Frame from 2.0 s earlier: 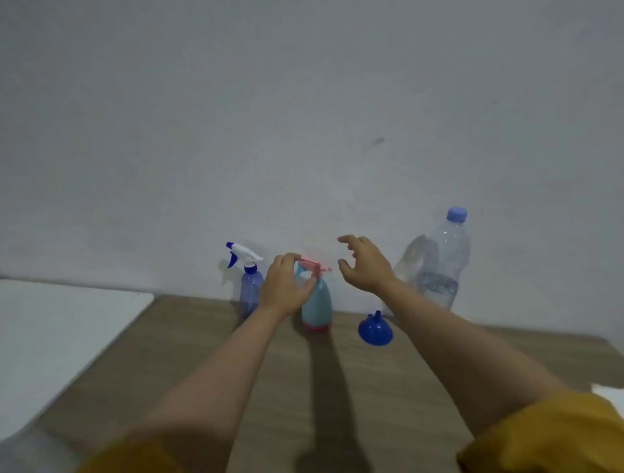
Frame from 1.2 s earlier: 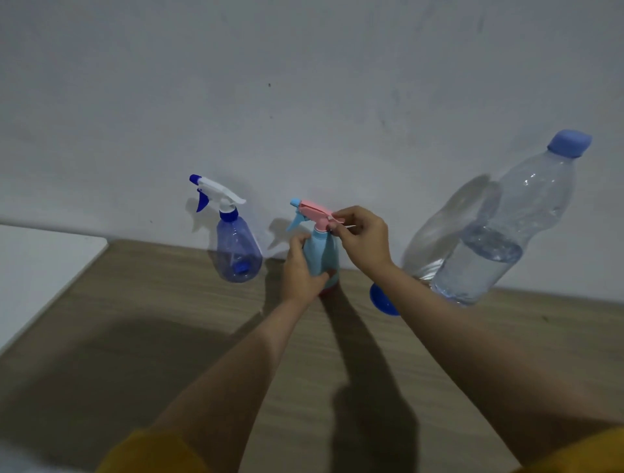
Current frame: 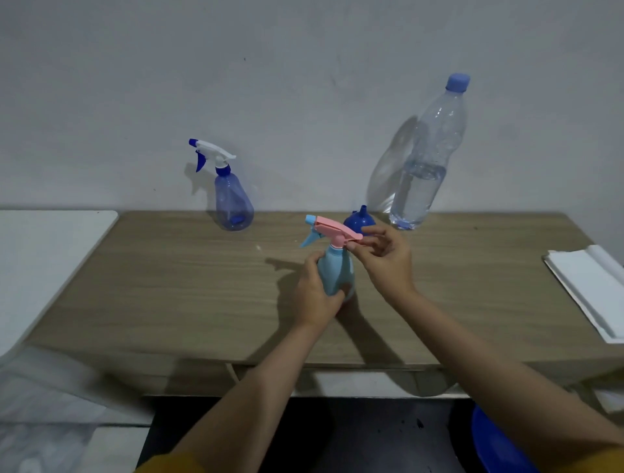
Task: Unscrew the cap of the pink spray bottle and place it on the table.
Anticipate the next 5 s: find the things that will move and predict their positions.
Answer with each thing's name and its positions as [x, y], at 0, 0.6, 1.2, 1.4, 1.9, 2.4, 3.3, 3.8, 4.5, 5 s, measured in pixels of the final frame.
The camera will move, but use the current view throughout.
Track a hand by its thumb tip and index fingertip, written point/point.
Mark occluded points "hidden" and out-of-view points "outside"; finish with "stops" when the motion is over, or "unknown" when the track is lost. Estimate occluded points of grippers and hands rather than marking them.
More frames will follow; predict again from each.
light blue spray bottle body with pink base: [336, 273] [330, 277] [331, 276] [331, 276] [327, 280] [328, 279] [328, 280] [327, 283] [335, 275] [336, 273]
pink spray nozzle with blue trigger: [332, 230] [333, 230] [332, 234] [333, 234] [339, 236] [334, 234] [336, 236] [336, 236] [353, 188] [407, 159]
left hand: [349, 287]/[323, 257] [346, 294]/[323, 264] [340, 290]/[320, 262] [341, 291]/[321, 264] [347, 291]/[325, 262] [332, 276]/[325, 269] [344, 290]/[322, 262] [331, 272]/[326, 266] [353, 290]/[327, 266] [348, 290]/[321, 267]
right hand: [348, 245]/[359, 234] [329, 247]/[343, 242] [329, 254]/[341, 239] [330, 252]/[344, 243] [335, 255]/[342, 239] [326, 252]/[344, 242] [329, 256]/[344, 241] [325, 254]/[340, 245] [344, 209]/[357, 202] [400, 184]/[418, 184]

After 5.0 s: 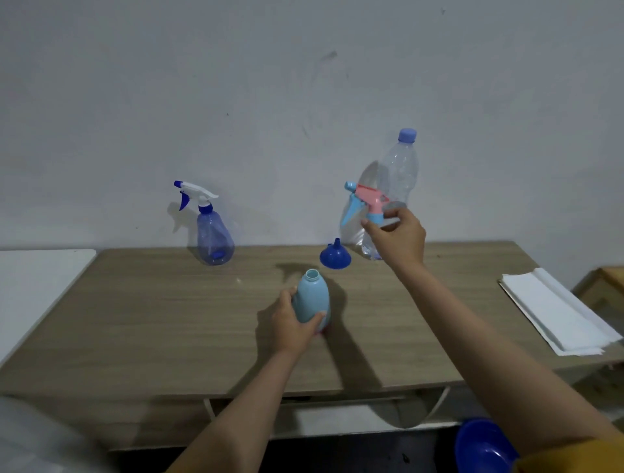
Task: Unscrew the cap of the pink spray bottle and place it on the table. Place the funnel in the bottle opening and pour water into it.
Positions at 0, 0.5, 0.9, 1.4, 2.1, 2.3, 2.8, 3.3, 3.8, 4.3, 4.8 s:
pink spray nozzle with blue trigger: [369, 197] [352, 295] stops
blue funnel: [335, 256] [335, 256] [335, 256] [333, 254] [326, 233] [325, 231] [322, 249] [314, 262] stops
small blue bottle cap: [407, 136] [407, 136] [407, 136] [407, 136] [407, 136] [407, 136] [407, 136] [407, 136] [407, 136] [407, 136] [420, 145]
left hand: [324, 316]/[299, 295] [324, 314]/[297, 292] [324, 315]/[297, 291] [323, 314]/[295, 289] [323, 313]/[296, 289] [324, 313]/[297, 290] [324, 315]/[300, 298] [322, 317]/[295, 298] [346, 241]/[308, 210] [411, 198]/[372, 179] [419, 201]/[391, 192]
right hand: [364, 219]/[380, 218] [360, 299]/[368, 306] [354, 294]/[371, 292] [344, 263]/[325, 238] [323, 246]/[314, 211] [325, 237]/[330, 209] [319, 272]/[340, 242] [313, 287]/[331, 254] [365, 245]/[374, 215] [405, 144]/[408, 124] [412, 149]/[418, 137]

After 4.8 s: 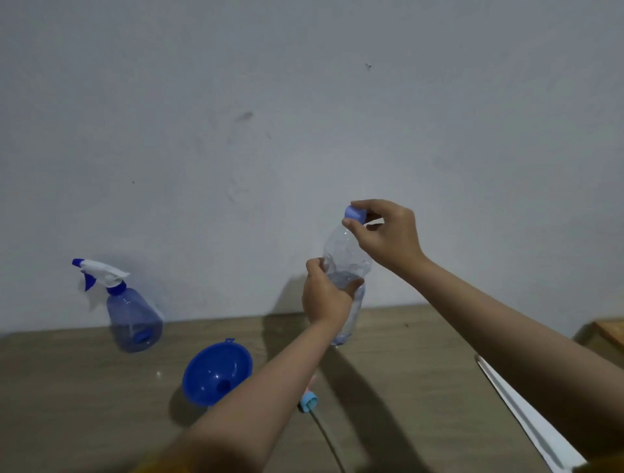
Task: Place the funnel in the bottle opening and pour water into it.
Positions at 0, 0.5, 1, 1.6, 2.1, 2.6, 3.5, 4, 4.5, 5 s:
large clear plastic water bottle: [345, 274] [382, 354] [389, 367] [388, 368] [390, 374] [390, 375] [390, 368] [394, 360] [390, 362] [351, 356]
small blue bottle cap: [355, 215] [395, 261] [409, 281] [411, 282] [406, 279] [406, 278] [461, 277] [433, 445] stops
left hand: [364, 276]/[331, 265] [411, 352]/[358, 327] [417, 372]/[365, 345] [415, 373]/[365, 338] [429, 344]/[375, 300] [430, 346]/[375, 302] [427, 345]/[375, 302] [426, 346]/[373, 300] [409, 343]/[350, 292] [257, 390]/[188, 340]
right hand: [346, 219]/[353, 204] [380, 264]/[387, 249] [388, 282]/[404, 275] [399, 298]/[410, 278] [402, 283]/[412, 273] [391, 284]/[404, 269] [451, 281]/[441, 266] [429, 453]/[435, 453] [402, 357]/[439, 317] [319, 338]/[352, 273]

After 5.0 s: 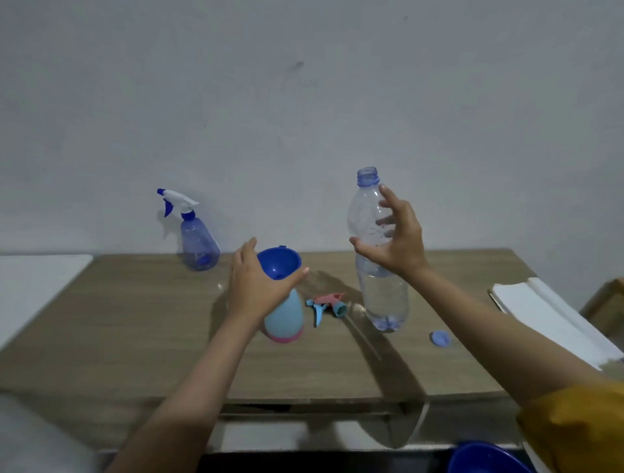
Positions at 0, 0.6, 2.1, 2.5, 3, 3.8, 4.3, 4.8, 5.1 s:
large clear plastic water bottle: [378, 254] [373, 298] [406, 315] [404, 314] [378, 291] [390, 257] [396, 256] stops
left hand: [308, 268]/[254, 237] [297, 271]/[269, 254] [293, 278]/[263, 247] [292, 277]/[264, 252] [293, 278]/[263, 251] [293, 277]/[258, 248] [297, 283]/[245, 248] [298, 300]/[272, 280] [295, 302]/[275, 286]
right hand: [353, 241]/[382, 187] [327, 283]/[309, 213] [335, 303]/[301, 251] [333, 302]/[300, 247] [340, 275]/[330, 207] [367, 247]/[408, 192] [350, 250]/[389, 204] [258, 291]/[252, 238] [271, 274]/[256, 234]

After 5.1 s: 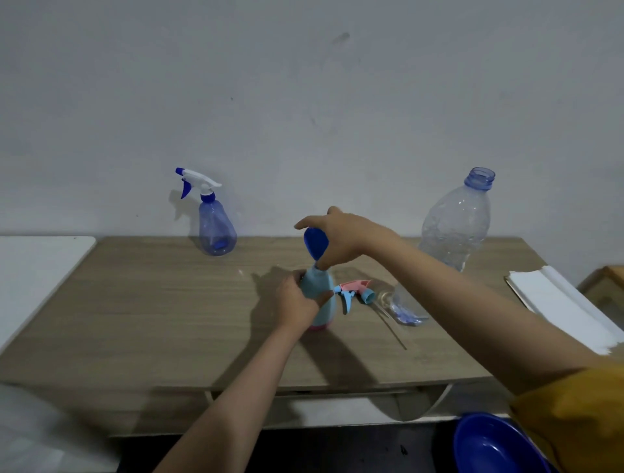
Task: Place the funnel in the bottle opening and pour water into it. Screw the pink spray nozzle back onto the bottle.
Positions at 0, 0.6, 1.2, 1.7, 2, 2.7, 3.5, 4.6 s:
light blue spray bottle body with pink base: [319, 297] [301, 301] stops
pink spray nozzle with blue trigger: [354, 289] [354, 289] [354, 289] [346, 290] [350, 259] [322, 171] [298, 257] [308, 256]
blue funnel: [317, 243] [361, 320] [350, 343] stops
left hand: [334, 291]/[309, 275] [313, 297]/[295, 280] [311, 299]/[291, 281] [311, 300]/[289, 278] [311, 301]/[289, 280] [313, 300]/[289, 279] [311, 300]/[288, 277] [309, 303]/[290, 284]
right hand: [318, 264]/[297, 222] [346, 331]/[365, 307] [360, 301]/[377, 292] [355, 292]/[354, 288] [354, 264]/[360, 239] [314, 191]/[334, 167] [290, 272]/[307, 257] [295, 282]/[310, 270]

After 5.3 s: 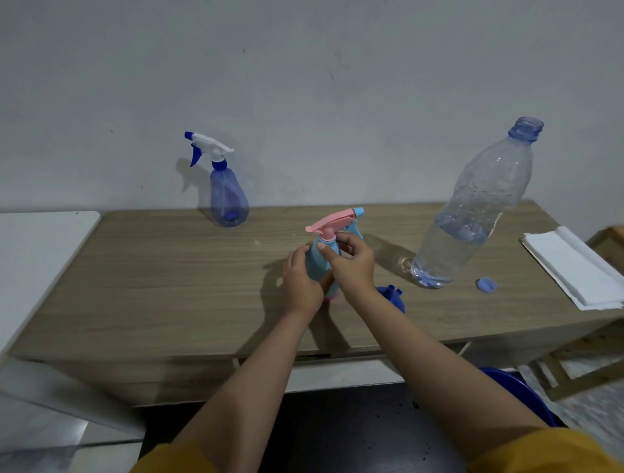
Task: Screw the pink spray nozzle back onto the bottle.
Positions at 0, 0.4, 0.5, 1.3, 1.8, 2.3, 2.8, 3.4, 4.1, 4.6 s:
light blue spray bottle body with pink base: [321, 266] [318, 266] [316, 266] [315, 266] [318, 286] [333, 330] [326, 362] [348, 345] [316, 246] [308, 180]
pink spray nozzle with blue trigger: [333, 221] [334, 221] [333, 221] [334, 220] [334, 230] [281, 261] [260, 301] [303, 274] [304, 167] [301, 132]
left hand: [331, 268]/[313, 252] [328, 264]/[316, 250] [321, 254]/[316, 249] [315, 263]/[311, 249] [318, 298]/[305, 278] [228, 329]/[187, 312] [219, 342]/[165, 323] [238, 335]/[185, 315] [327, 263]/[296, 226] [309, 185]/[289, 163]
right hand: [320, 243]/[330, 235] [319, 242]/[329, 235] [316, 242]/[329, 236] [317, 242]/[330, 236] [316, 245]/[332, 224] [275, 282]/[271, 276] [266, 327]/[259, 320] [298, 293]/[298, 288] [284, 172]/[302, 161] [291, 135]/[304, 132]

